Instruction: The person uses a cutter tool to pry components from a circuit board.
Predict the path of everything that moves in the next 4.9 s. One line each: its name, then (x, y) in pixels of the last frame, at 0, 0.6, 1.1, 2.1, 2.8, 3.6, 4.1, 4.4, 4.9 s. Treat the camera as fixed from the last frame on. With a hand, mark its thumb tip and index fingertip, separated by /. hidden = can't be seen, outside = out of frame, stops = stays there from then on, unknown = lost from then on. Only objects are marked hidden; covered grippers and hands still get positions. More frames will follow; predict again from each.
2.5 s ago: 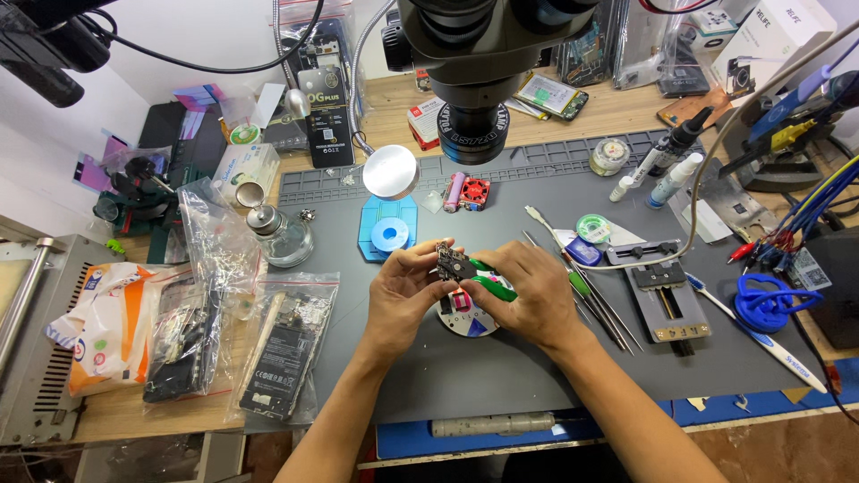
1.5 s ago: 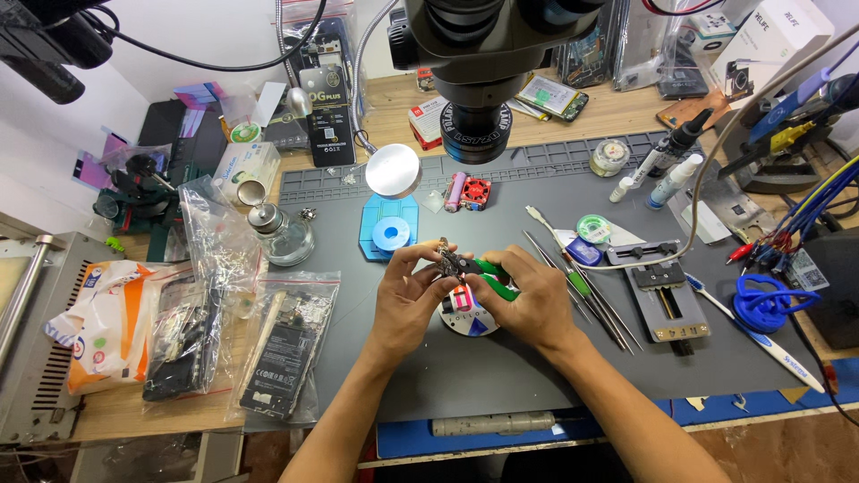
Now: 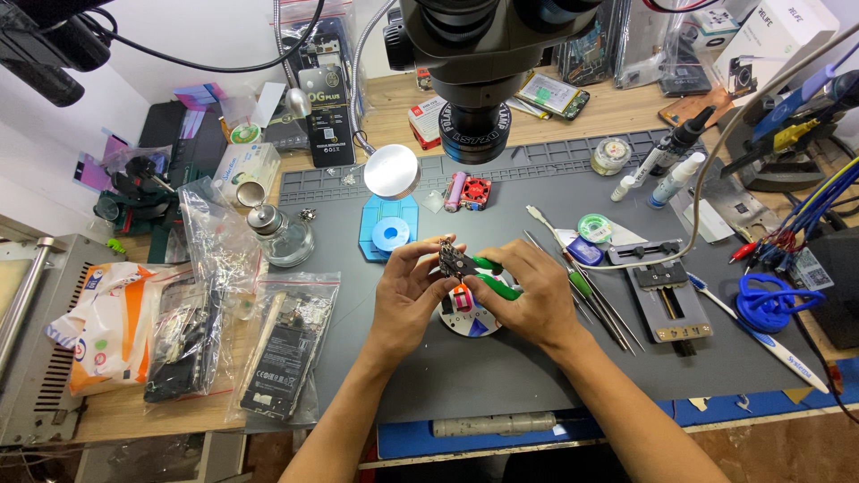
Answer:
left hand: (458, 283)/(440, 246) (454, 281)/(440, 251) (452, 279)/(438, 249) (453, 280)/(441, 247) (453, 279)/(441, 253) (437, 267)/(422, 228) (438, 269)/(422, 231) stops
right hand: (463, 277)/(476, 257) (462, 279)/(475, 267) (459, 277)/(471, 262) (464, 274)/(474, 250) (463, 279)/(476, 266) (480, 267)/(493, 240) (465, 276)/(475, 243) (459, 280)/(465, 248) (457, 278)/(467, 248)

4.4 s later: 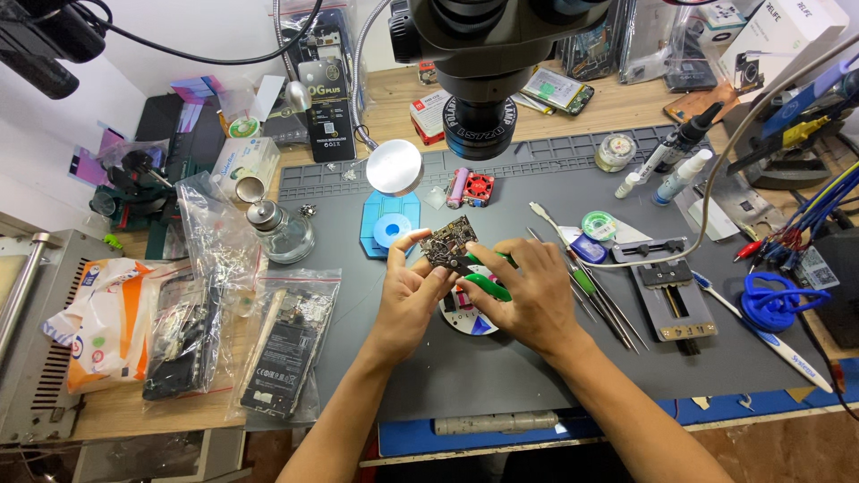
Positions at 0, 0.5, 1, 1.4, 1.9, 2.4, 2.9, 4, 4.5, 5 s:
small phone circuit board: (448, 244) (448, 240) (423, 238) (417, 235) (417, 235) (420, 240) (423, 239) (423, 243) (429, 248) (429, 248)
left hand: (442, 269)/(428, 230) (447, 270)/(431, 230) (404, 244)/(407, 244) (402, 245)/(414, 216) (407, 249)/(401, 224) (404, 248)/(403, 228) (409, 251)/(402, 230) (414, 257)/(422, 218) (426, 265)/(429, 220) (428, 270)/(429, 221)

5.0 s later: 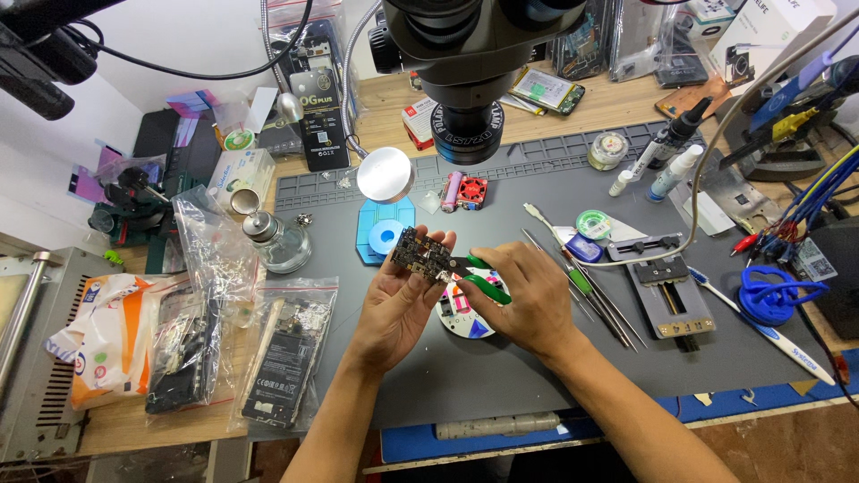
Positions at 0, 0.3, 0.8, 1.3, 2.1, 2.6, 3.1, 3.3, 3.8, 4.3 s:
green-handled cutter pliers: (478, 272) (478, 272) (478, 275) (479, 276) (482, 276) (489, 274) (506, 258) (505, 257) (493, 265) (484, 272)
left hand: (420, 275)/(421, 227) (421, 276)/(420, 227) (422, 275)/(421, 227) (425, 274)/(421, 227) (429, 276)/(428, 230) (438, 277)/(442, 236) (398, 257)/(418, 233) (395, 257)/(420, 236) (399, 262)/(423, 236) (422, 278)/(427, 234)
right hand: (459, 280)/(474, 252) (462, 278)/(475, 253) (461, 279)/(476, 259) (460, 281)/(477, 263) (463, 280)/(474, 266) (476, 278)/(483, 269) (487, 269)/(501, 237) (488, 269)/(500, 237) (478, 273)/(489, 242) (470, 281)/(477, 247)

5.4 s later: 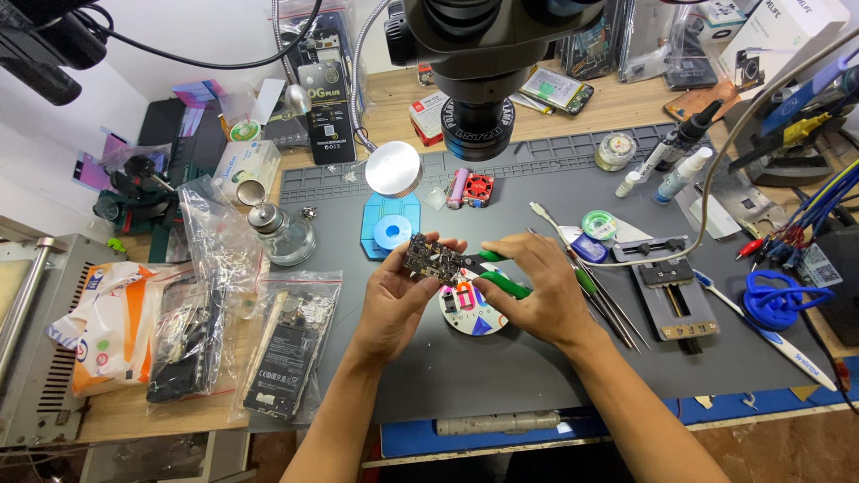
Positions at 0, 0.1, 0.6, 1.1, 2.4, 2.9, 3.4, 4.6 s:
small phone circuit board: (432, 259) (434, 259) (436, 259) (439, 257) (411, 242) (401, 265) (392, 322) (408, 333)
green-handled cutter pliers: (490, 268) (491, 268) (492, 271) (490, 276) (516, 307) (508, 298) (497, 304) (500, 341)
left hand: (441, 282)/(435, 234) (441, 282)/(437, 234) (437, 283)/(439, 235) (438, 280)/(443, 238) (399, 251)/(422, 233) (388, 276)/(412, 256) (399, 344)/(387, 293) (408, 356)/(412, 306)
right hand: (475, 279)/(482, 245) (475, 281)/(483, 246) (476, 284)/(482, 248) (474, 282)/(476, 259) (513, 337)/(494, 311) (512, 309)/(507, 287) (509, 328)/(495, 294) (488, 348)/(476, 315)

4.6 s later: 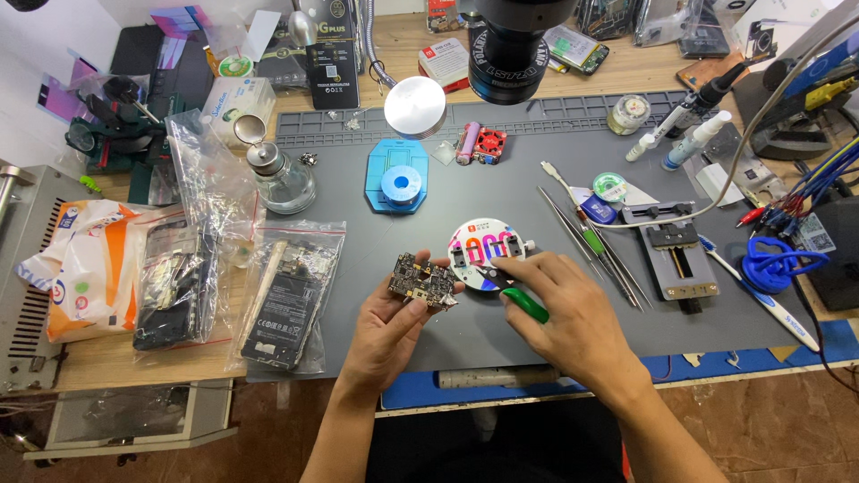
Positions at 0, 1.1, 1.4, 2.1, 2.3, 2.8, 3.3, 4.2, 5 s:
small phone circuit board: (421, 282) (432, 288) (425, 289) (427, 285) (446, 290) (425, 286) (422, 279) stops
green-handled cutter pliers: (517, 291) (493, 303) (485, 303) (508, 285) (488, 287) (471, 283) (476, 307) (463, 306) (463, 306)
left hand: (423, 304)/(426, 255) (441, 312)/(429, 266) (440, 310)/(416, 271) (425, 288)/(401, 241) (442, 295)/(429, 256) (436, 313)/(414, 244) (399, 298)/(422, 249) (405, 301)/(412, 245) (407, 305)/(411, 248)
right hand: (504, 298)/(494, 264) (493, 314)/(475, 273) (484, 315)/(478, 266) (490, 295)/(496, 268) (469, 296)/(468, 268) (446, 293)/(449, 279) (474, 313)/(464, 279) (459, 305)/(455, 285) (460, 305)/(457, 286)

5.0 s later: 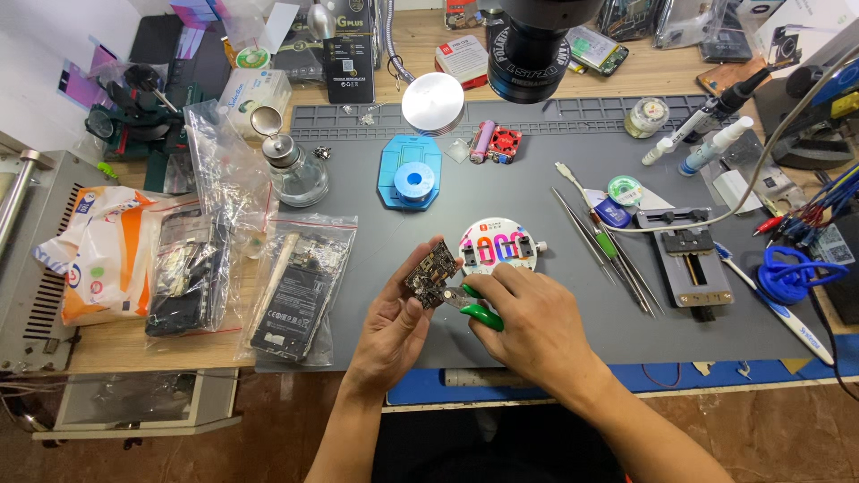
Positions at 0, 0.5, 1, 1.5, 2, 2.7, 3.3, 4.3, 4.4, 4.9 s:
small phone circuit board: (434, 274) (433, 276) (439, 283) stops
green-handled cutter pliers: (474, 305) (473, 305) (476, 304) (479, 307) (492, 297) (482, 304) (487, 304) (486, 312) stops
left hand: (419, 301)/(425, 244) (413, 299)/(419, 259) (439, 314)/(436, 253) (450, 313)/(434, 262) (444, 312)/(431, 260) (453, 316)/(436, 258) (454, 316)/(445, 267) (458, 322)/(426, 269) stops
right hand: (471, 304)/(468, 285) (463, 306)/(468, 287) (472, 310)/(476, 293) (479, 318)/(484, 308) (488, 304)/(488, 287) (474, 311)/(477, 291) stops

